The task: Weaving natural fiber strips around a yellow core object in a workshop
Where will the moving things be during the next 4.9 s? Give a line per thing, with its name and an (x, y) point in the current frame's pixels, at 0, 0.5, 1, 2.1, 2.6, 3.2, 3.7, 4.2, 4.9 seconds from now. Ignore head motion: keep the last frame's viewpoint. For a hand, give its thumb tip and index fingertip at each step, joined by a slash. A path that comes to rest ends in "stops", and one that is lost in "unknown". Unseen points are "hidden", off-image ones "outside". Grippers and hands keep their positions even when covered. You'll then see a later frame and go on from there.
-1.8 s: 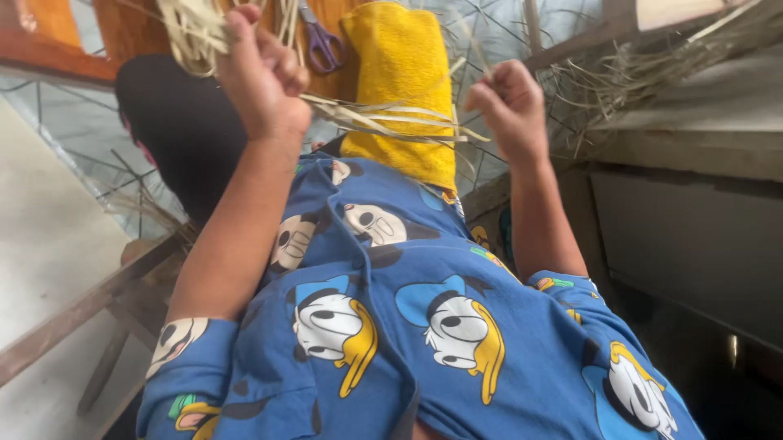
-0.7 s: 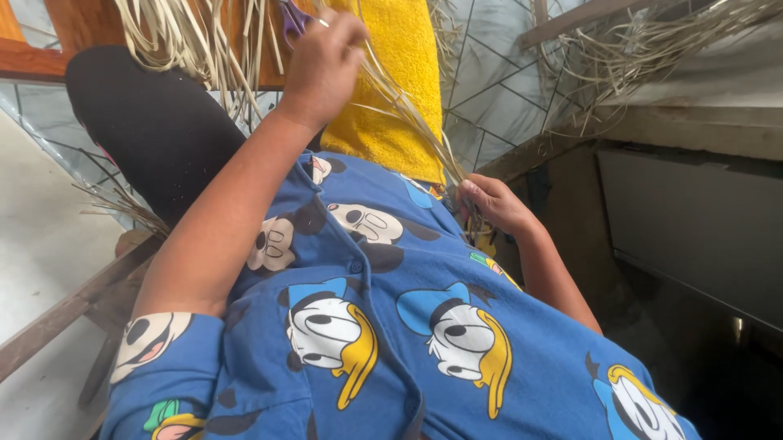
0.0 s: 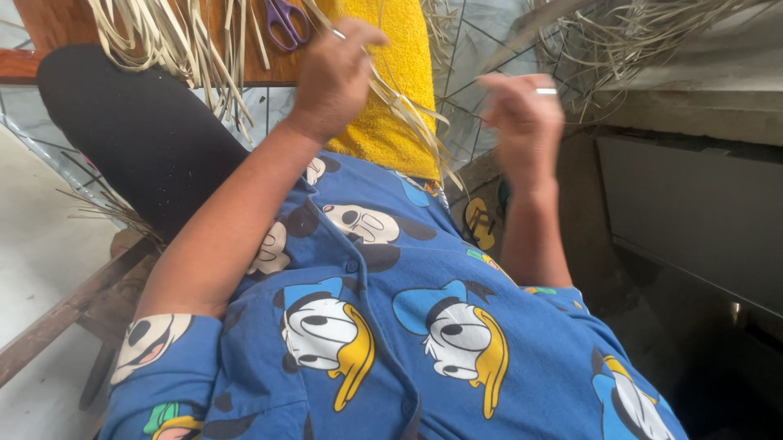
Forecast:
partly woven bunch of fiber strips: (394, 98) (396, 102) (398, 104) (400, 100) (371, 112) (389, 98) (396, 100) (395, 96) (390, 101)
left hand: (357, 54)/(383, 42) (327, 104)/(343, 117) (328, 143)/(329, 124) (366, 84)/(379, 87) (364, 52)/(398, 71) outside outside (365, 63)/(373, 66) (376, 82)/(380, 89)
right hand: (490, 94)/(482, 81) (408, 114)/(408, 108) (405, 118)/(402, 114) (417, 117)/(421, 115) (392, 127)/(380, 127) (390, 170)/(384, 166) (411, 158)/(412, 152) (407, 109)/(406, 105) (404, 103)/(407, 101)

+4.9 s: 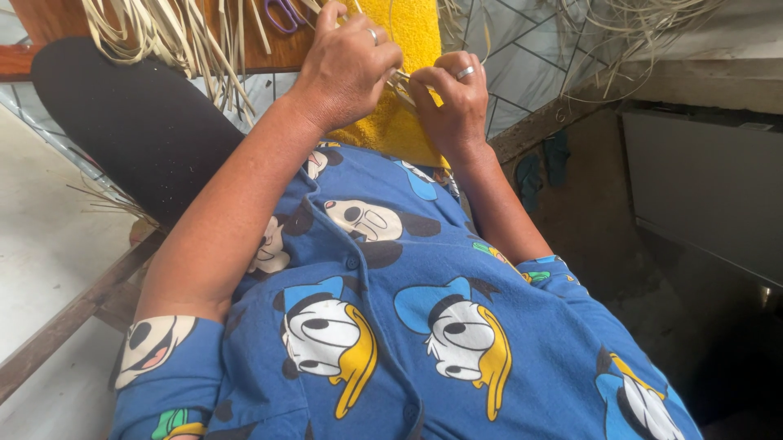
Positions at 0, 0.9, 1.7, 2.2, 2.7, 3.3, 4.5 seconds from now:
left hand: (384, 59)/(388, 67) (384, 67)/(384, 73) (386, 73)/(389, 75) (386, 74)/(386, 77) (383, 87)/(390, 81) (391, 83)/(398, 76) (399, 78)/(399, 76)
right hand: (414, 82)/(418, 80) (408, 86)/(414, 91) (408, 110)/(418, 102) (409, 98)/(417, 100) (408, 89)/(411, 94) (415, 75)/(417, 73) (423, 109)/(416, 93)

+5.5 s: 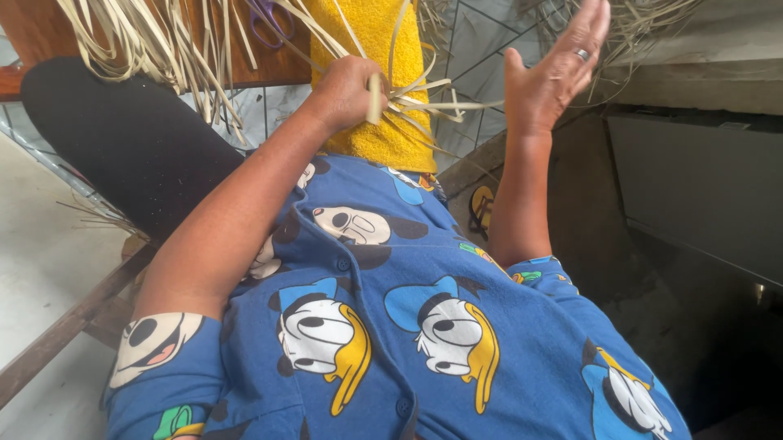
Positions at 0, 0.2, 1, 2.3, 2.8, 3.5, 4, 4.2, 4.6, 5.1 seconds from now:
right hand: (511, 51)/(597, 4) (407, 94)/(404, 81) (387, 130)/(382, 120) (391, 117)/(388, 109) (389, 79)/(389, 84) (430, 62)/(423, 52) (398, 71)/(408, 74) (398, 91)/(401, 83) (384, 89)/(379, 85) (395, 77)/(400, 70)

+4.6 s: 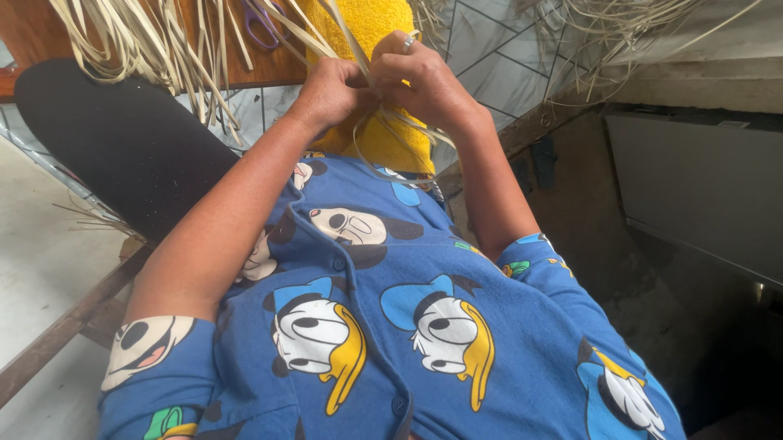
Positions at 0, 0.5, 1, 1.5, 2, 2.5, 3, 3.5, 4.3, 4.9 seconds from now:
left hand: (372, 100)/(376, 92) (368, 91)/(373, 86) (362, 81)/(365, 83) (363, 85)/(366, 83) (370, 99)/(375, 90) (372, 87)/(372, 96) (370, 87)/(372, 95) (371, 87)/(371, 98) (357, 108)/(378, 98) (378, 99)/(373, 102)
right hand: (379, 87)/(375, 83) (391, 75)/(395, 68) (402, 71)/(396, 57) (394, 116)/(396, 113) (401, 107)/(398, 101) (380, 136)/(363, 118) (404, 77)/(405, 72) (394, 135)/(395, 130) (414, 69)/(420, 68) (397, 148)/(399, 144)

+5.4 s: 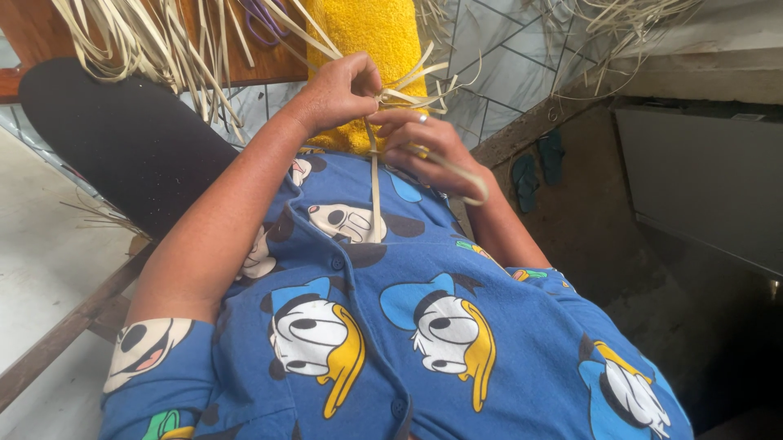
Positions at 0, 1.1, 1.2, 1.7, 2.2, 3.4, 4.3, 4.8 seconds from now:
left hand: (370, 107)/(373, 93) (372, 98)/(380, 86) (371, 98)/(382, 90) (379, 94)/(379, 91) (371, 84)/(375, 89) (378, 105)/(374, 98) (369, 108)/(373, 97) (371, 106)/(373, 91)
right hand: (388, 161)/(393, 156) (404, 109)/(405, 103) (403, 108)/(407, 100) (387, 64)/(385, 58) (407, 109)/(409, 98) (404, 91)/(396, 79) (393, 74)/(379, 53) (409, 114)/(403, 110)

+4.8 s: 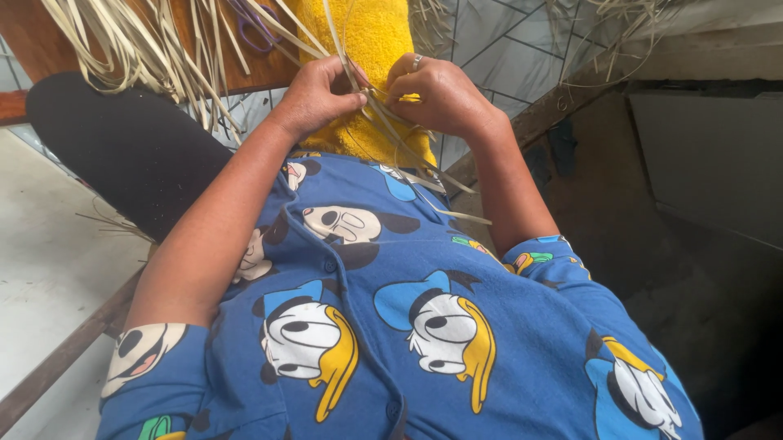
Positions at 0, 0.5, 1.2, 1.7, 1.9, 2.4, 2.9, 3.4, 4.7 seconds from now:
left hand: (361, 102)/(363, 87) (342, 71)/(367, 77) (353, 72)/(365, 81) (352, 93)/(367, 79) (364, 95)/(367, 77) (356, 75)/(368, 78) (361, 78)/(362, 86) (363, 77)/(364, 79) (364, 59)/(371, 56)
right hand: (399, 108)/(393, 104) (375, 114)/(385, 99) (376, 94)/(385, 99) (381, 92)/(391, 93) (365, 114)/(384, 110) (396, 127)/(403, 126) (514, 71)/(514, 63) (427, 96)/(438, 88) (374, 141)/(383, 131)

